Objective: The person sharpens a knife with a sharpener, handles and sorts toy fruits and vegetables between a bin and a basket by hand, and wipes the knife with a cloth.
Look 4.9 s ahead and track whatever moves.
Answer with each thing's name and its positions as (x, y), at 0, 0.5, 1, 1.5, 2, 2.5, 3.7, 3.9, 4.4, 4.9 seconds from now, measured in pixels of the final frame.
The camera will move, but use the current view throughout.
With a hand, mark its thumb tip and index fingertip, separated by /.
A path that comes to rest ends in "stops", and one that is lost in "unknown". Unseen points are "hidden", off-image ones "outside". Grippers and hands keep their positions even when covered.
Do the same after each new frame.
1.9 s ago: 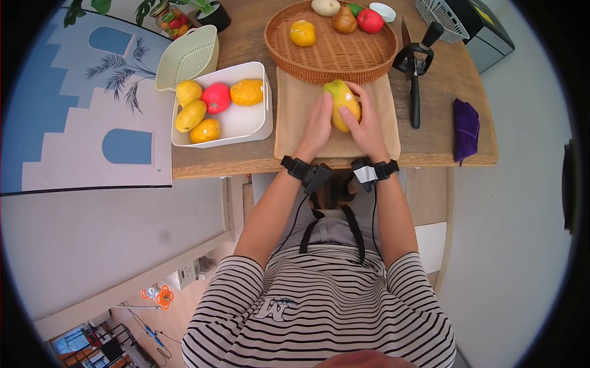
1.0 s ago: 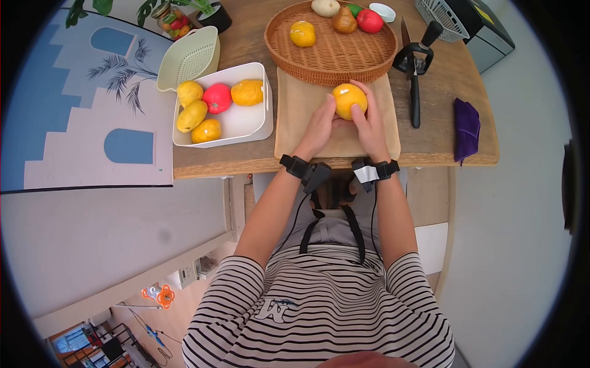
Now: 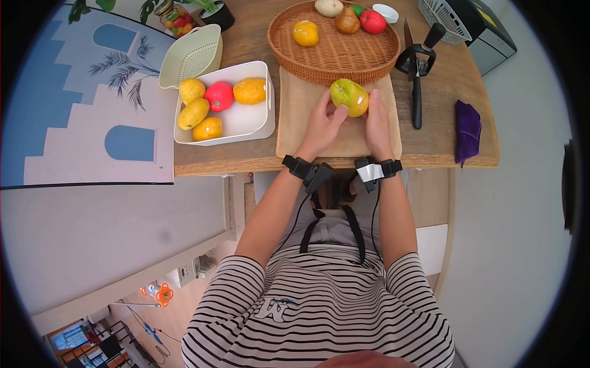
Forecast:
yellow-green toy papaya: (349, 98) (340, 87) (333, 29) stops
yellow toy bell pepper: (250, 91) (250, 91) (250, 91) (255, 90) (247, 77) (345, 104) stops
left hand: (348, 108)/(340, 88) (348, 104)/(340, 91) (308, 54)/(291, 41) (251, 83)/(248, 66) (258, 95)/(245, 70) (343, 96)/(342, 95) (338, 95)/(339, 93) (336, 95)/(339, 93) (341, 99)/(337, 94) (341, 97)/(338, 94)
right hand: (379, 93)/(356, 94) (366, 93)/(357, 93) (356, 97)/(354, 93) (354, 98)/(351, 96) (355, 97)/(351, 98) (359, 94)/(358, 88) (350, 101)/(354, 86) stops

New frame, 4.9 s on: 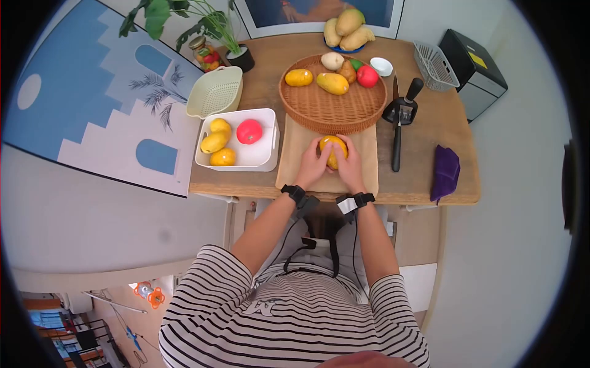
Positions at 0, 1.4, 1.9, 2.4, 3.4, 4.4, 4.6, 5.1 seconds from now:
yellow toy bell pepper: (333, 152) (327, 149) (329, 147) (327, 149) (333, 152) (330, 150) (334, 150) (336, 125)
left hand: (329, 143)/(329, 140) (323, 143)/(322, 137) (323, 139)/(325, 136) (327, 141)/(326, 137) (330, 149)/(326, 141) (327, 145)/(327, 135) (327, 146)/(329, 143) (336, 130)/(328, 116)
right hand: (336, 145)/(338, 137) (336, 145)/(335, 140) (336, 144)/(339, 134) (342, 143)/(339, 136) (336, 148)/(338, 138) (340, 144)/(342, 136) (338, 146)/(335, 138) (363, 140)/(345, 136)

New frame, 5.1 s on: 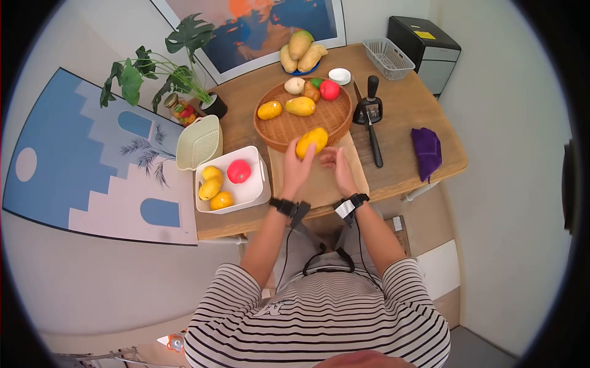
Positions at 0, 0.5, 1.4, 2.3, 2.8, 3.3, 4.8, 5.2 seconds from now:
yellow toy bell pepper: (312, 143) (313, 117) stops
red toy tomato: (239, 171) (239, 171) (303, 156) (321, 168) stops
left hand: (313, 147)/(303, 137) (270, 139)/(263, 133) (310, 155)/(296, 142) (308, 161)/(317, 158) stops
right hand: (341, 148)/(324, 150) (331, 152)/(321, 154) (330, 153)/(322, 152) (326, 154)/(319, 154) (323, 158)/(313, 159) (321, 160)/(317, 153) (327, 154)/(318, 156) (328, 152)/(317, 153)

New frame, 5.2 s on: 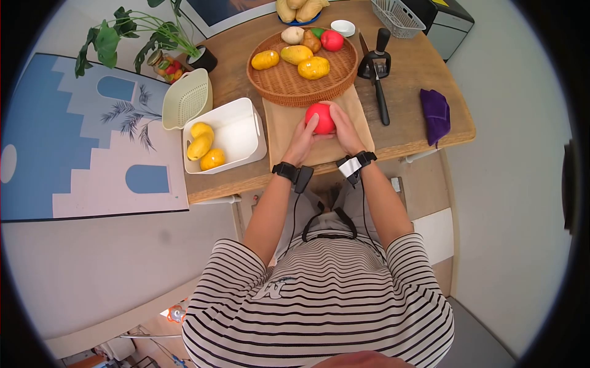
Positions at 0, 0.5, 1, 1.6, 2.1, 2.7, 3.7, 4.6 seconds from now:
red toy tomato: (320, 119) (322, 118) (336, 56) stops
yellow toy mango: (199, 146) (199, 146) (199, 146) (199, 146) (196, 146) (228, 116) (317, 120) (322, 120)
left hand: (313, 112)/(323, 109) (322, 110)/(324, 112) (320, 47)/(299, 46) (220, 156)/(212, 147) (219, 145)/(206, 131) (240, 118)/(223, 106) (308, 113)/(316, 108) (328, 123)/(324, 114)
right hand: (333, 105)/(319, 105) (344, 101)/(323, 103) (339, 102)/(322, 106) (335, 103)/(320, 108) (335, 105)/(321, 109) (334, 104)/(321, 110) (323, 112)/(314, 106) (331, 108)/(320, 110)

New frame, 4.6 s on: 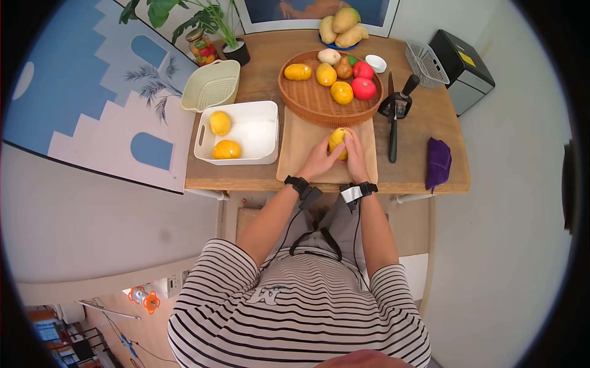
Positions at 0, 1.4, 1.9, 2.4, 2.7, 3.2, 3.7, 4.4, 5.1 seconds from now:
yellow toy mango: (339, 144) (339, 144) (338, 137) (336, 149) (332, 149) (337, 145) (337, 149) (335, 143) (319, 99)
left hand: (343, 147)/(341, 138) (336, 144)/(341, 145) (336, 142)/(337, 132) (333, 139)/(341, 137) (331, 140)/(338, 136) (331, 137)/(342, 135) (338, 143)/(345, 142) (330, 139)/(344, 141) (323, 89)/(322, 104)

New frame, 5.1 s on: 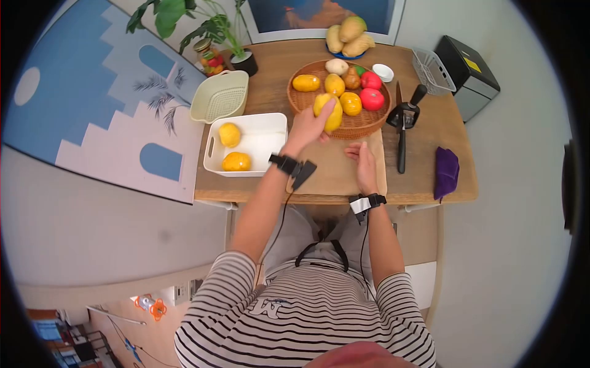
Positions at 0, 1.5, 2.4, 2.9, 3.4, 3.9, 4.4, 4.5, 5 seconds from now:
yellow toy mango: (328, 111) (323, 95) stops
yellow toy lemon: (230, 134) (278, 114) (351, 159) (347, 159) (351, 159) (348, 162) (347, 152) stops
left hand: (332, 102)/(331, 116) (283, 117)/(271, 104) (347, 153)/(357, 156) (343, 149)/(352, 149) (346, 154)/(353, 148) stops
right hand: (366, 144)/(350, 146) (357, 145)/(348, 149) (362, 146)/(351, 144) (352, 150)/(346, 144) (357, 150)/(351, 146) (359, 149)/(351, 143) (353, 150)/(349, 140) stops

